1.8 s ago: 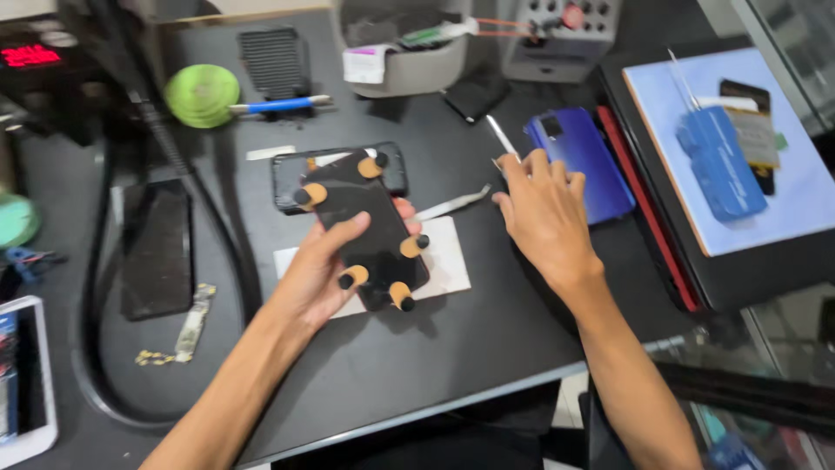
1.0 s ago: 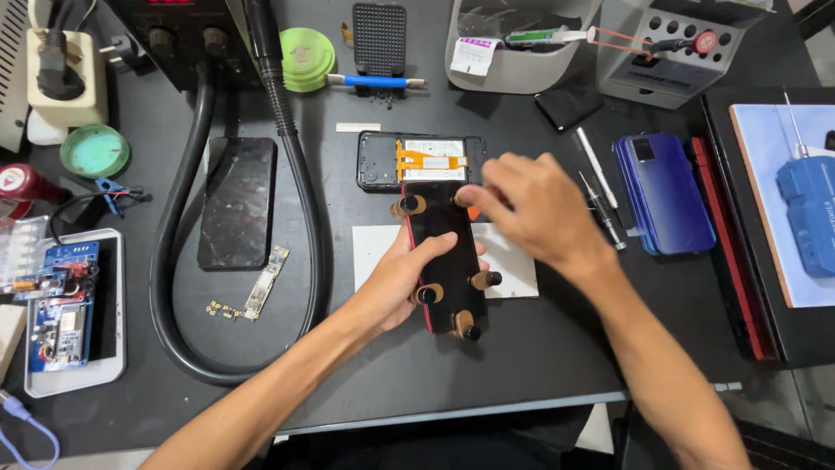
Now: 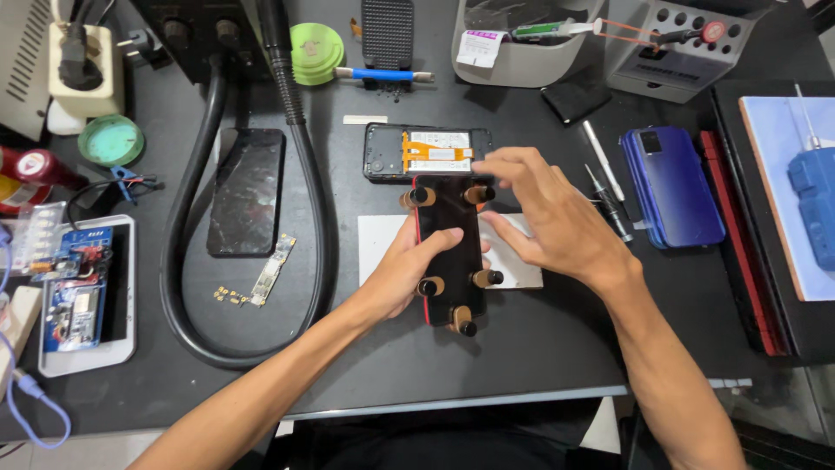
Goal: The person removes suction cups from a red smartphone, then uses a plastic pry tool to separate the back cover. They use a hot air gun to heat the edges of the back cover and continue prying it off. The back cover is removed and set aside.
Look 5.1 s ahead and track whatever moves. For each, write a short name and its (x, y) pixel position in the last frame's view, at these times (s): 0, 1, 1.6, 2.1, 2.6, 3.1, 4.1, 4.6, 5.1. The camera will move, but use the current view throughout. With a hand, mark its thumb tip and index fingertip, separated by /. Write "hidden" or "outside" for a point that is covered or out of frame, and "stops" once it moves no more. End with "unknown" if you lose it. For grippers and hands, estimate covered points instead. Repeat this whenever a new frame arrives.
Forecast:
red smartphone: (450, 251) (442, 253) (442, 250) (411, 208) (411, 210) (406, 207) (403, 208) (400, 213) (381, 194)
brown clamp with black knob: (479, 195) (468, 195) (551, 154) (549, 157) stops
brown clamp with black knob: (487, 278) (480, 278) (484, 276) (462, 214) (465, 219) (455, 216) (475, 191) (551, 144) (554, 148)
brown clamp with black knob: (462, 320) (458, 323) (461, 322) (461, 264) (462, 270) (455, 265) (451, 270) (458, 270) (455, 223)
brown clamp with black knob: (431, 286) (424, 290) (423, 290) (410, 254) (419, 263) (412, 256) (403, 257) (406, 266) (411, 238)
brown clamp with black knob: (420, 197) (411, 202) (407, 199) (356, 181) (365, 187) (358, 183) (351, 180) (344, 198) (325, 205)
left hand: (455, 231)/(467, 206) (449, 234)/(457, 209) (448, 237)/(456, 211) (419, 197)/(434, 170) (424, 205)/(436, 172) (421, 204)/(437, 182) (413, 201)/(423, 172) (398, 190)/(418, 167) (399, 191)/(388, 145)
right hand: (488, 216)/(485, 171) (484, 206)/(472, 193) (559, 148)/(559, 142) (496, 188)/(515, 185) (461, 228)/(479, 211) (473, 232)/(490, 214) (513, 200)/(487, 191) (561, 142)/(555, 128) (479, 204)/(499, 201)

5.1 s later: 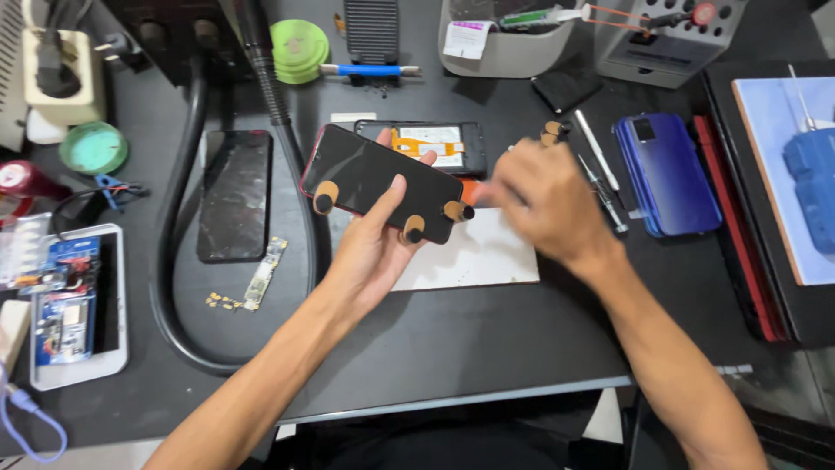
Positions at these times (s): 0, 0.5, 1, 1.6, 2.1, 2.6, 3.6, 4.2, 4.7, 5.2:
red smartphone: (381, 184) (380, 184) (386, 186) (383, 194) (380, 192) (368, 187) (379, 187) (397, 187) (400, 192) (411, 211)
brown clamp with black knob: (458, 211) (449, 205) (454, 207) (452, 212) (453, 213) (448, 207) (459, 211) (524, 122) (516, 125) (516, 125)
brown clamp with black knob: (414, 228) (420, 229) (426, 232) (422, 238) (415, 231) (406, 228) (417, 232) (431, 230) (443, 230) (451, 233)
brown clamp with black knob: (325, 197) (333, 209) (340, 213) (331, 215) (329, 207) (316, 207) (327, 207) (348, 196) (375, 226) (402, 256)
left hand: (400, 180)/(386, 134) (402, 184)/(380, 135) (410, 188)/(388, 134) (404, 190)/(387, 143) (397, 188)/(384, 148) (388, 186)/(367, 140) (401, 184)/(386, 137) (419, 188)/(402, 139) (430, 203)/(397, 146) (444, 214)/(406, 151)
right hand: (482, 191)/(502, 187) (452, 210)/(480, 210) (454, 210)/(484, 207) (455, 217)/(482, 216) (465, 236)/(469, 201) (456, 223)/(467, 203) (470, 226)/(464, 202) (527, 121)/(530, 109) (439, 248)/(465, 249) (449, 250)/(460, 244)

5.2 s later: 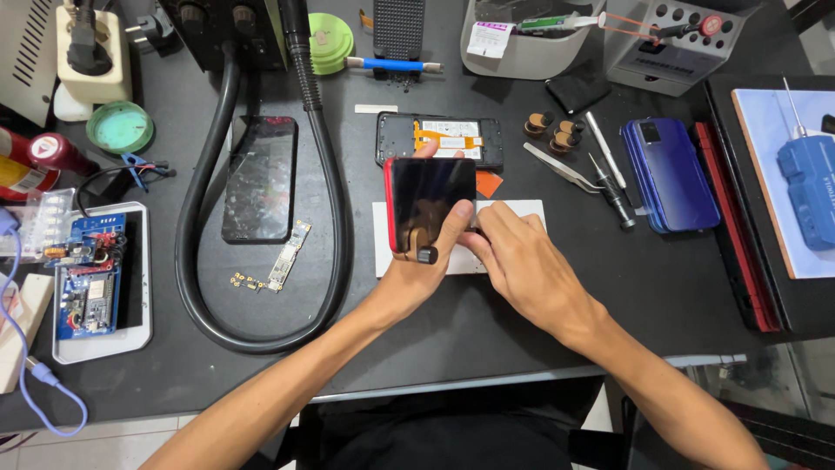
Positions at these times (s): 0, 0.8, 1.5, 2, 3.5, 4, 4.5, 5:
red smartphone: (432, 204) (440, 210) (435, 206) (435, 212) (467, 307) (487, 207) (449, 189) (457, 197)
brown clamp with black knob: (470, 226) (473, 238) (471, 234) (475, 239) (542, 111) stops
brown clamp with black knob: (421, 247) (420, 252) (414, 244) (419, 251) (478, 235) (553, 196) (486, 233) (488, 243)
left hand: (465, 207)/(428, 147) (470, 217)/(446, 158) (468, 211)/(438, 157) (469, 218)/(441, 163) (473, 272)/(500, 252) (437, 196)/(479, 190) (461, 218)/(452, 166) (466, 224)/(461, 182)
right hand: (466, 242)/(476, 237) (470, 257)/(480, 242) (469, 259)/(487, 243) (473, 260)/(486, 247) (494, 245)/(471, 212) (531, 212)/(529, 200) (477, 237)/(501, 243) (484, 250)/(502, 244)

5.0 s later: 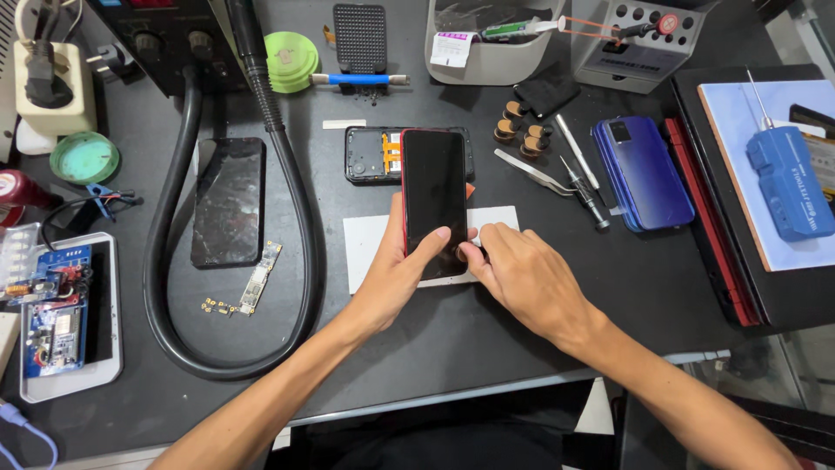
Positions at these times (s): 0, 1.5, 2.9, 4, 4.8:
red smartphone: (434, 202) (451, 207) (436, 215) (458, 261) (396, 297)
brown clamp with black knob: (470, 248) (477, 263) (554, 145) stops
left hand: (445, 230)/(438, 187) (459, 238)/(452, 195) (443, 241)/(434, 187) (405, 206)/(445, 192) (367, 236)/(420, 260)
right hand: (466, 256)/(484, 249) (490, 282)/(494, 267) (568, 147)/(568, 134) (493, 288)/(468, 262) (464, 282)/(454, 268)

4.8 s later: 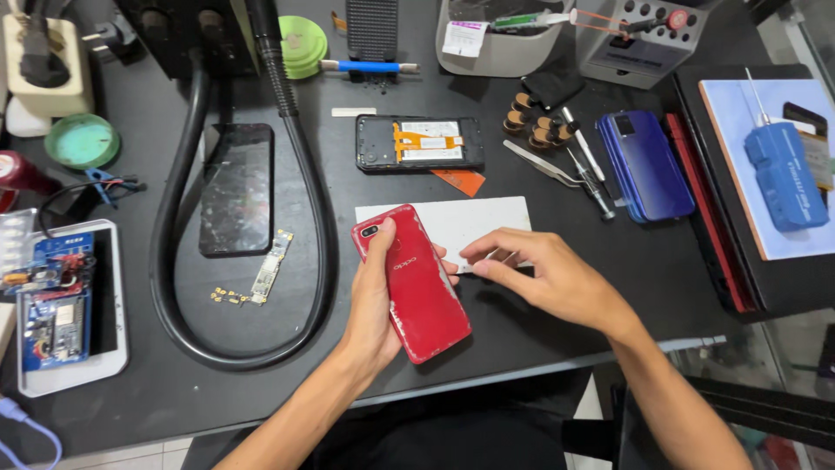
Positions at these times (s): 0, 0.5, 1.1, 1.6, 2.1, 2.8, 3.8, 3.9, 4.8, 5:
red smartphone: (411, 283) (408, 285) (419, 307) (421, 321) (420, 315) (428, 321) (425, 309) stops
left hand: (383, 222)/(434, 247) (394, 230)/(428, 244) (399, 241)/(453, 253) (398, 248)/(462, 265) (394, 247)/(450, 244) (420, 253)/(458, 246) (366, 229)/(444, 230) (366, 232)/(443, 231) (367, 232)/(440, 229) (358, 236)/(433, 228)
right hand: (479, 268)/(467, 255) (484, 283)/(472, 268) (479, 284)/(463, 256) (462, 303)/(461, 265) (459, 296)/(458, 252) (467, 264)/(470, 237) (458, 254)/(453, 236) (455, 257)/(440, 238) (447, 261)/(441, 252) (450, 259)/(446, 222)

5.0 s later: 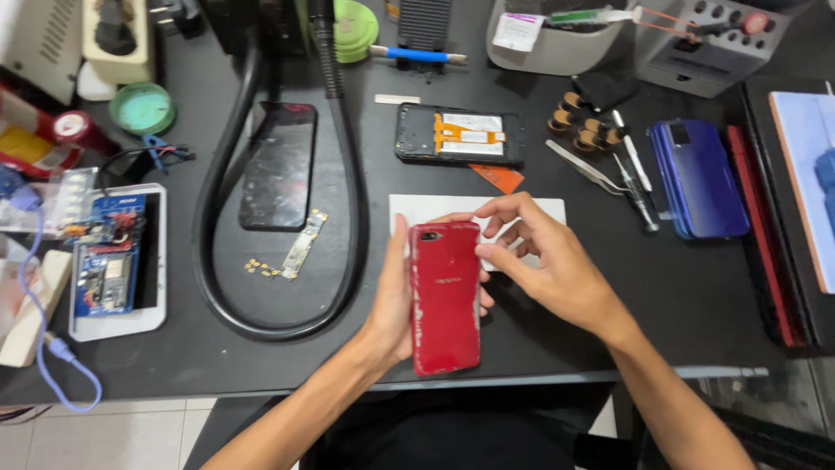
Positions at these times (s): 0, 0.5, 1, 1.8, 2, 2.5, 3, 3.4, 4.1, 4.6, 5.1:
red smartphone: (445, 298) (473, 295) (515, 262) (429, 165) (420, 179) (423, 180) (440, 186) (453, 190) (455, 193) (488, 205) (495, 206)
orange plastic pry card: (498, 176) (498, 176) (498, 176) (498, 176) (498, 176) (495, 176) (496, 175) (501, 175) (565, 168) (588, 229) (570, 245)
left hand: (392, 220)/(466, 220) (487, 242)/(500, 217) (541, 224)/(537, 192) (455, 152)/(400, 99) (438, 160)/(373, 111) (447, 166)/(376, 115) (474, 186)/(397, 111) (499, 204)/(411, 103) (498, 208)/(447, 151) (527, 243)/(514, 205) (514, 247)/(517, 201)
right hand: (480, 252)/(480, 215) (522, 289)/(515, 242) (547, 303)/(545, 275) (511, 211)/(532, 194) (492, 193)/(515, 178) (516, 175)/(523, 173) (509, 177)/(522, 172) (503, 191)/(534, 168) (580, 163)/(577, 145) (579, 246)/(588, 229) (544, 250)/(562, 236)

